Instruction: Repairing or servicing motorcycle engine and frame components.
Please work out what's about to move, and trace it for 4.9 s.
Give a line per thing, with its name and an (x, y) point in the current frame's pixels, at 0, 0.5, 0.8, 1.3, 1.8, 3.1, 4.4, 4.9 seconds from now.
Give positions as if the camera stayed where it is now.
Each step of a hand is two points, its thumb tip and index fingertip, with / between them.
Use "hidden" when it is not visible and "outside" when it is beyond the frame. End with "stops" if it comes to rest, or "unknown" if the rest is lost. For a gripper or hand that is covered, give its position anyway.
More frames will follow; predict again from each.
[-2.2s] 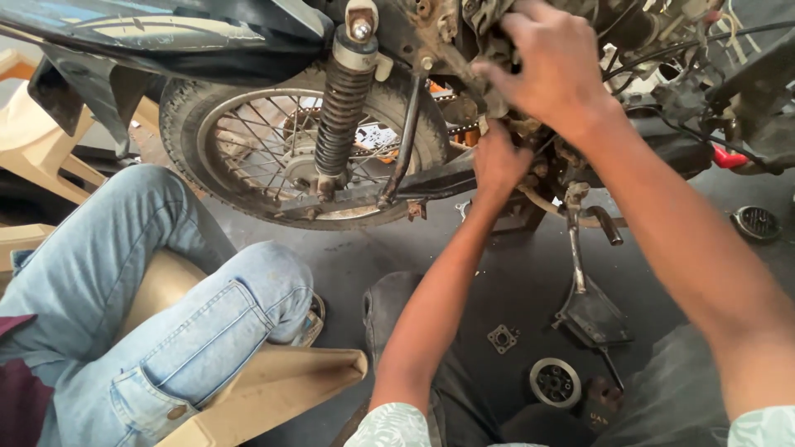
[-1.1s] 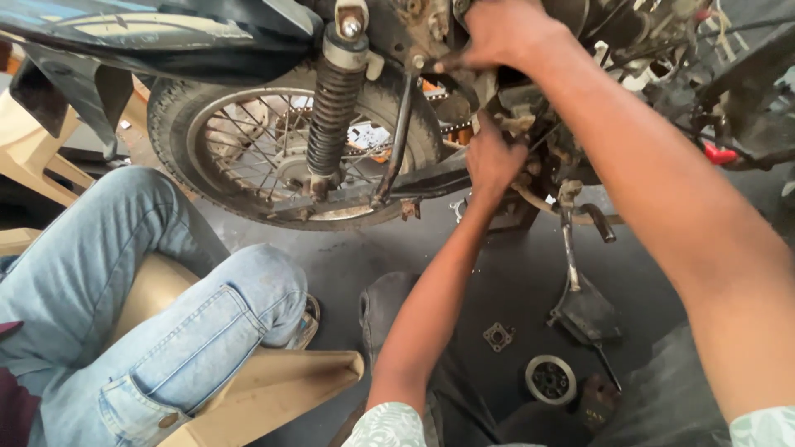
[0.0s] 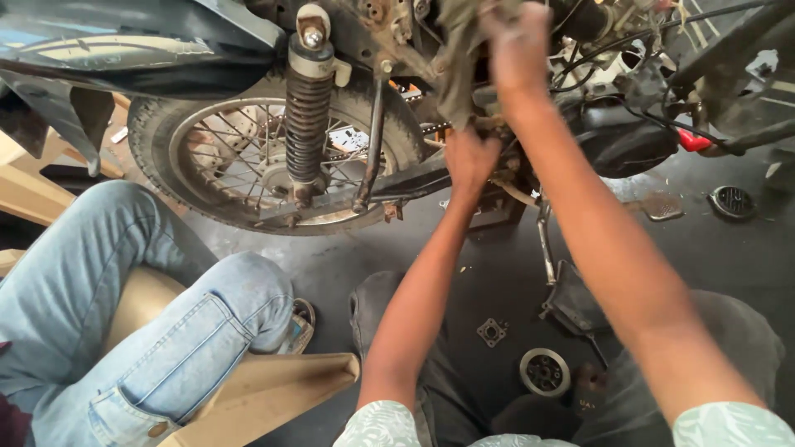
dirty olive-green rag: (462, 56) (560, 48) (611, 66) (526, 45) (455, 27) hidden (432, 44) (464, 38)
left hand: (492, 136)/(472, 117) (491, 131)/(466, 115) (490, 133)/(465, 112) (497, 126)/(466, 116) (491, 136)/(462, 112) (501, 119)/(468, 113) (500, 119)/(465, 113) (495, 130)/(467, 111)
right hand: (480, 23)/(490, 23) (628, 21)/(598, 7) (704, 47)/(665, 11) unknown

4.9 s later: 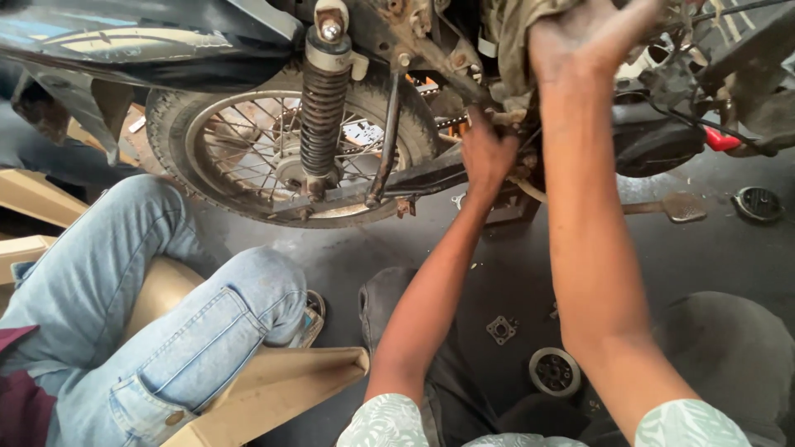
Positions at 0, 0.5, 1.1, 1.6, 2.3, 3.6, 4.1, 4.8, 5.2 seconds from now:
dirty olive-green rag: (486, 35) (514, 30) (535, 48) (560, 87) (588, 131) hidden hidden hidden hidden
left hand: (512, 129)/(483, 109) (504, 129)/(476, 111) (505, 129)/(479, 112) (502, 129)/(474, 106) (505, 114)/(490, 89) (492, 123)/(475, 83) (493, 123)/(475, 85) (501, 117)/(478, 89) (505, 118)/(478, 85)

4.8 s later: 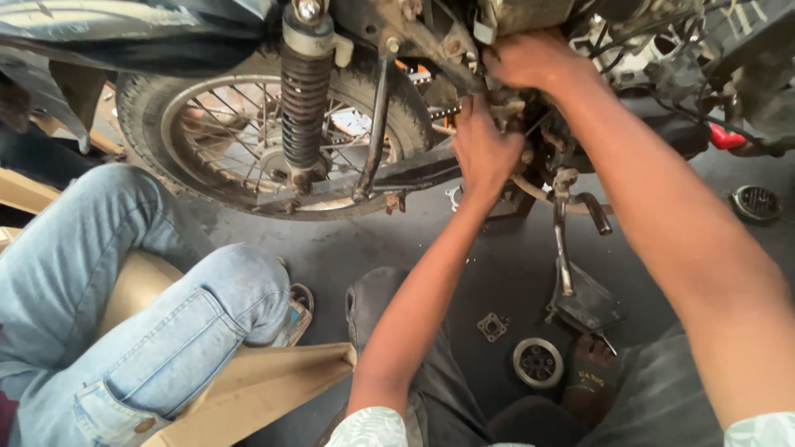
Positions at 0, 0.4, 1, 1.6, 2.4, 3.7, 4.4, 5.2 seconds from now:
dirty olive-green rag: hidden hidden hidden (577, 111) (518, 80) (510, 76) (498, 89) (518, 64)
right hand: (488, 55)/(500, 56) (494, 76)/(504, 65) (490, 46)/(498, 41) (583, 75)/(589, 63) (535, 100)/(540, 91) (494, 69)/(492, 43) (492, 62)/(503, 56) (543, 90)/(522, 81)

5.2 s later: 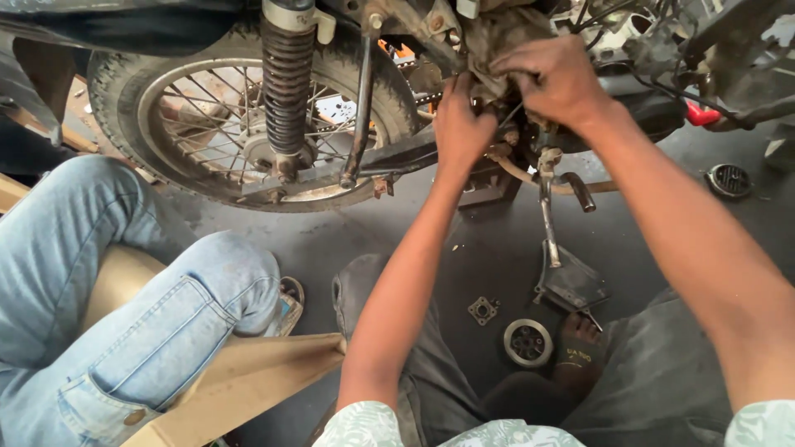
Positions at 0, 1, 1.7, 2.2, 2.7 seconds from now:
dirty olive-green rag: (499, 45) (562, 13) (583, 89) (559, 59) (533, 25)
left hand: (484, 111)/(473, 71) (477, 99)/(472, 64) (491, 102)/(475, 61) (500, 34)/(489, 40) (528, 42)/outside
right hand: (524, 70)/(504, 61) (595, 27)/(586, 23) (585, 54)/(595, 37) unknown

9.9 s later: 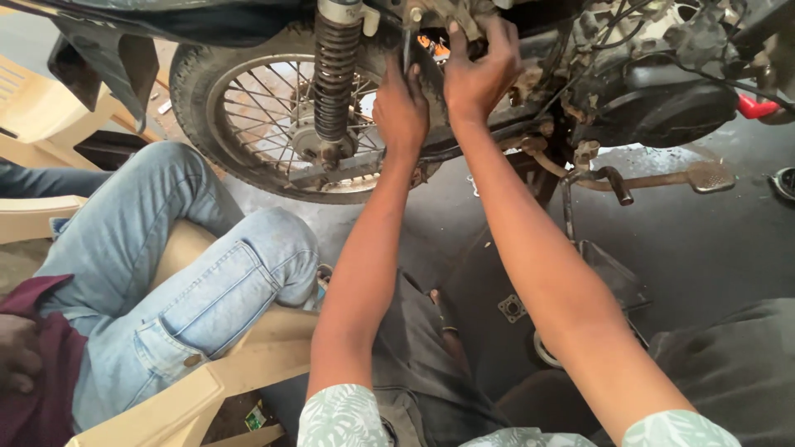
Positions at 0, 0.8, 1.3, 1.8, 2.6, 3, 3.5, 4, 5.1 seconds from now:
dirty olive-green rag: (467, 19) (467, 67) (458, 38) (469, 58) (456, 51) (475, 47) (465, 40) (468, 52) (499, 58)
right hand: (458, 28)/(478, 23) (471, 76)/(468, 57) (473, 66)/(465, 23) (475, 68)/(479, 30) (461, 71)/(457, 40) (469, 43)/(482, 37) (467, 47)/(472, 25) (477, 43)/(490, 32) (494, 68)/(503, 54)

